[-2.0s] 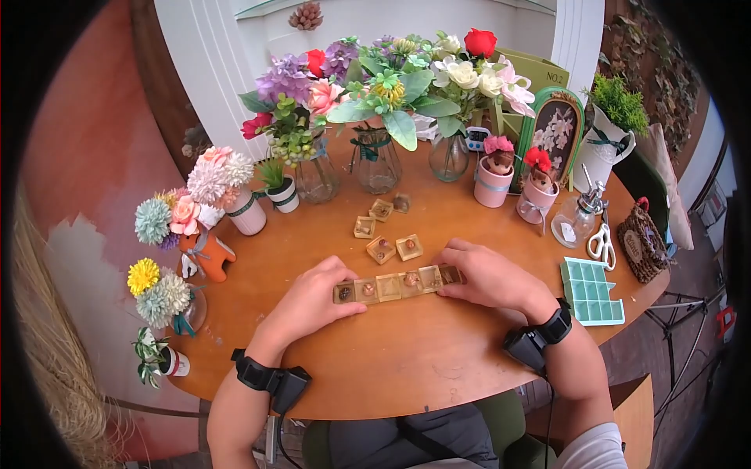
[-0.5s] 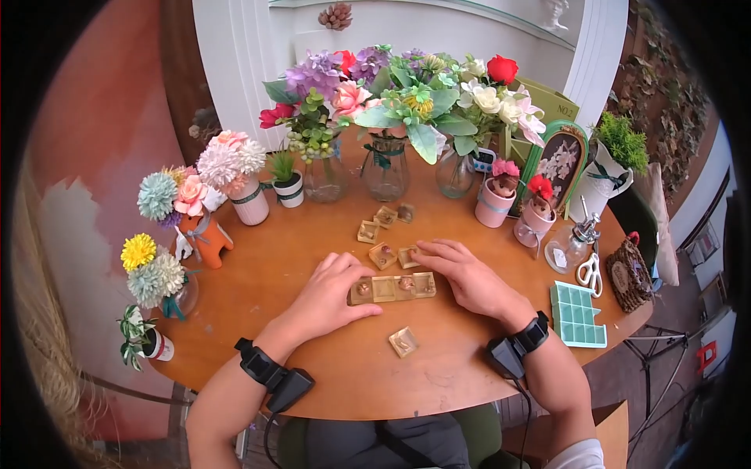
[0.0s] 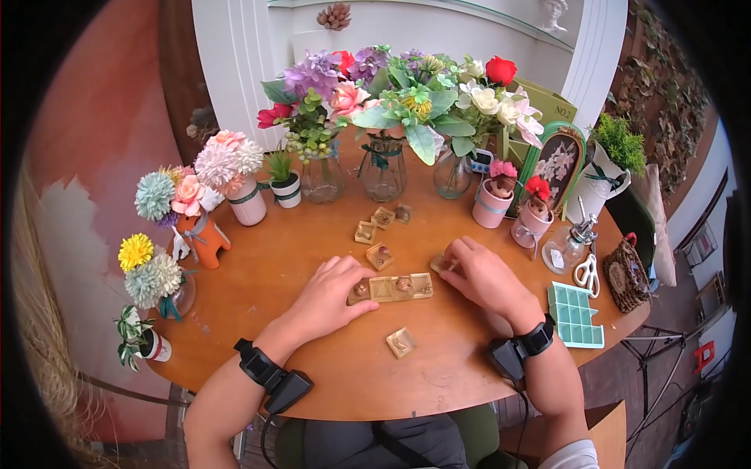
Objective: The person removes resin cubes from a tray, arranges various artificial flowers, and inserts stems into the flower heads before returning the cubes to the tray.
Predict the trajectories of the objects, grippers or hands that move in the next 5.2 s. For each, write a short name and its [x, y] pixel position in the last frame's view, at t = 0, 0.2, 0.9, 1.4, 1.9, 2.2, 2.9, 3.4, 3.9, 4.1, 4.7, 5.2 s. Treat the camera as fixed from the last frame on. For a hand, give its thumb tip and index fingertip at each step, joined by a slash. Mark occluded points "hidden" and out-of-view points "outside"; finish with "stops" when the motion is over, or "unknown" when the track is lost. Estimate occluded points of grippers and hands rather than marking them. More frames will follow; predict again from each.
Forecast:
amber resin cube with brown shell: [441, 265] [449, 273] [439, 280] [439, 282] [440, 284] [441, 285] [442, 288] [443, 286] [446, 288] [445, 288] [444, 283] [442, 279]
left hand: [374, 306]/[371, 279] [374, 307]/[371, 278] [374, 306]/[370, 280] [373, 304]/[369, 279] [373, 304]/[369, 281] [375, 308]/[370, 283] [340, 316]/[332, 276] [352, 313]/[346, 288] [357, 320]/[346, 296] [356, 320]/[344, 295] [357, 291]/[356, 290] [357, 294]/[349, 287]
right hand: [448, 274]/[447, 255] [448, 289]/[450, 262] [434, 298]/[430, 274] [423, 302]/[425, 263] [408, 302]/[411, 277] [408, 303]/[410, 279] [444, 310]/[434, 270] [437, 304]/[433, 278] [437, 308]/[436, 281] [436, 308]/[434, 281] [436, 282]/[433, 279] [436, 280]/[434, 274]

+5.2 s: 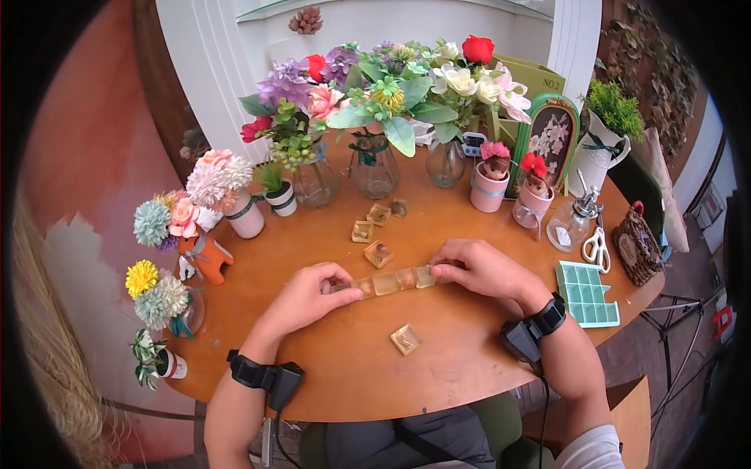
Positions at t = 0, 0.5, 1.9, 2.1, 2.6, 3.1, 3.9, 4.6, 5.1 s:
amber resin cube with dark shell: [340, 290] [340, 289] [339, 294] [339, 294] [340, 295] [339, 292] [338, 286] [357, 277] [356, 275]
amber resin cube with brown shell: [442, 271] [447, 265] [448, 275] [448, 275] [447, 276] [445, 273] [442, 268] [421, 266] [422, 265]
left hand: [357, 295]/[349, 288] [354, 304]/[345, 286] [359, 307]/[348, 287] [361, 306]/[349, 287] [361, 303]/[347, 287] [361, 277]/[353, 265] [341, 302]/[341, 275] [366, 298]/[364, 259] [361, 294]/[359, 262]
right hand: [436, 272]/[434, 266] [438, 278]/[435, 260] [437, 292]/[437, 272] [435, 291]/[432, 269] [435, 289]/[437, 269] [428, 262]/[428, 253] [443, 284]/[433, 256] [423, 284]/[412, 253] [422, 284]/[414, 251]

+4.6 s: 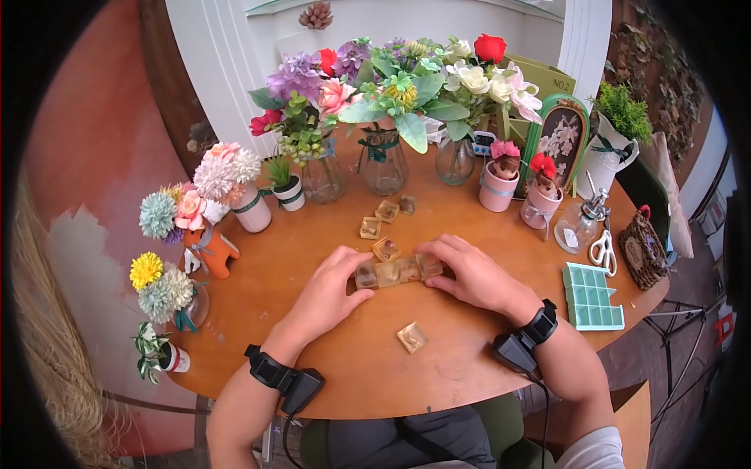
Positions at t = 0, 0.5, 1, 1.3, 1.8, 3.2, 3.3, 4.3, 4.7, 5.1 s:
amber resin cube with dark shell: [365, 273] [364, 271] [365, 272] [359, 253] [386, 259] [383, 264] [382, 264] [381, 266] [380, 267] [358, 261]
amber resin cube with pink shell: [367, 284] [366, 282] [367, 282] [361, 264] [388, 271] [385, 276] [384, 276] [383, 277] [382, 277] [358, 271]
pale amber resin cube: [429, 273] [430, 272] [429, 272] [432, 258] [408, 266] [409, 274] [408, 274] [409, 282] [411, 271] [427, 259]
amber resin cube with brown shell: [429, 264] [431, 263] [429, 262] [436, 247] [409, 256] [408, 263] [407, 263] [409, 273] [411, 262] [428, 248]
left hand: [373, 295]/[373, 256] [369, 290]/[367, 258] [373, 293]/[369, 257] [371, 275]/[365, 239] [395, 282]/[389, 239] [395, 295]/[387, 251] [393, 296]/[386, 249] [391, 294]/[383, 251] [386, 287]/[382, 256] [364, 277]/[359, 247]
right hand: [431, 282]/[421, 251] [430, 282]/[423, 248] [431, 283]/[421, 246] [434, 269]/[427, 231] [410, 279]/[399, 228] [406, 290]/[401, 245] [406, 289]/[400, 245] [406, 295]/[401, 248] [407, 286]/[405, 253] [422, 272]/[425, 240]

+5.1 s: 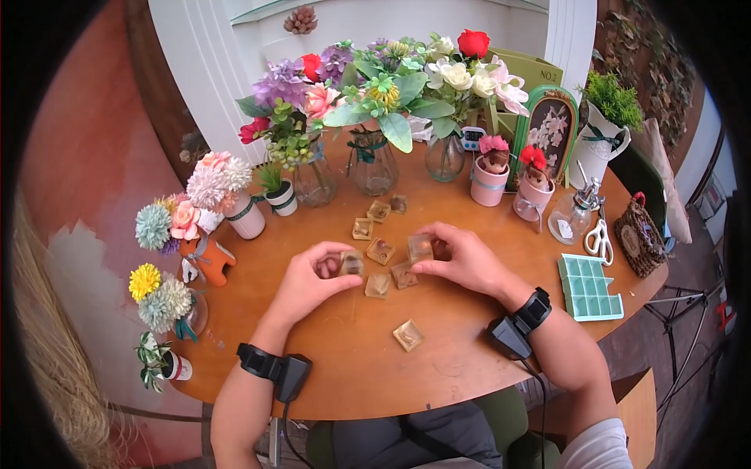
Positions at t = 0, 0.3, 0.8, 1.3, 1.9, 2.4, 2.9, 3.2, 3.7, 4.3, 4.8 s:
amber resin cube with dark shell: [351, 263] [346, 271] [319, 276] hidden hidden [309, 292] [311, 293] [315, 294] [321, 301] [324, 309] [325, 311]
amber resin cube with pink shell: [352, 272] [348, 280] [349, 284] [360, 289] [331, 274] [308, 262] [310, 265] [315, 269] [322, 275] [328, 282] [333, 286]
pale amber resin cube: [377, 286] [377, 286] [377, 286] [380, 286] [369, 275] [309, 237] [312, 239] [318, 243] [329, 252] [330, 256] [339, 260]
amber resin cube with speckled shell: [404, 276] [404, 276] [404, 276] [403, 276] [406, 273] [437, 222] [439, 227] [431, 235] [424, 249] [419, 249] [417, 252]
pale amber resin cube: [420, 257] [421, 269] [422, 268] [423, 271] [436, 253] [447, 239] [451, 244] [447, 250] [439, 265] hidden hidden
amber resin cube with brown shell: [420, 246] [419, 260] [444, 254] hidden hidden [459, 259] [465, 266] [462, 269] [454, 281] [446, 285] [446, 285]
left hand: [358, 278]/[351, 249] [350, 291]/[349, 262] [322, 294]/[324, 267] [379, 316]/[379, 271] [378, 290]/[361, 269] [291, 226]/[327, 241] [297, 233]/[329, 242] [298, 228]/[336, 236] [317, 234]/[342, 245] [333, 246]/[343, 245] [349, 257]/[354, 253]
right hand: [414, 270]/[417, 238] [418, 282]/[417, 251] [443, 270]/[442, 243] [411, 298]/[399, 257] [407, 288]/[403, 260] [450, 207]/[424, 226] [452, 208]/[428, 226] [443, 213]/[425, 231] [423, 239]/[417, 244] [412, 261]/[411, 243] [415, 245]/[417, 263]

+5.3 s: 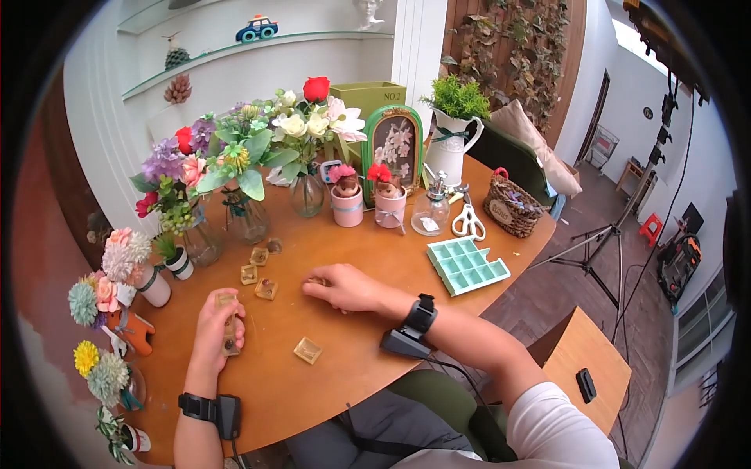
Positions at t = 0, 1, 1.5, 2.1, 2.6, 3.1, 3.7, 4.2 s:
amber resin cube with speckled shell: [313, 283] [442, 250] [441, 251] [445, 245] [450, 245] [442, 249] stops
right hand: [306, 290]/[305, 287] [439, 259]/[444, 252] [446, 258]/[443, 250] [448, 253]/[441, 244] [445, 260]/[442, 247] [445, 259]/[447, 250] [453, 260]/[441, 252] [453, 267]/[462, 264]

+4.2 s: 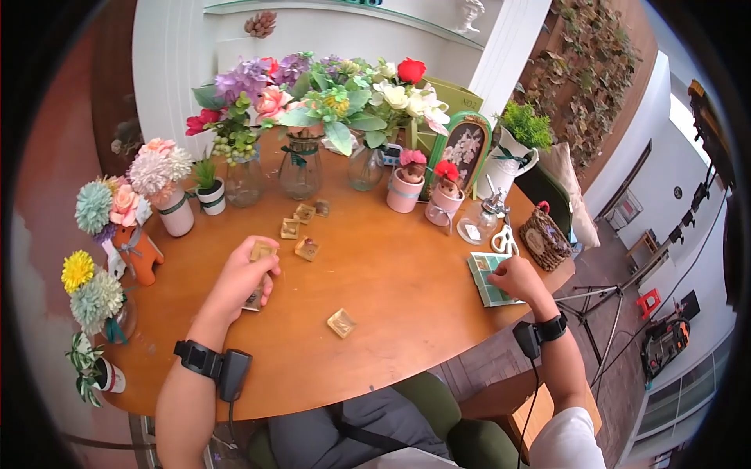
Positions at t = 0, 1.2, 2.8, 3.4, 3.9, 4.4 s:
amber resin cube with speckled shell: [481, 263] [367, 246] stops
pale amber resin cube: hidden [402, 223] [381, 257] stops
amber resin cube with brown shell: hidden [430, 244] hidden hidden [426, 232] [420, 268]
mint green compartment tray: [498, 279] [399, 250] stops
right hand: [488, 279]/[496, 278] [402, 214]/[399, 214] [387, 249]/[383, 247] [394, 261]/[391, 262] [430, 191]/[414, 207] [401, 215]/[398, 220]

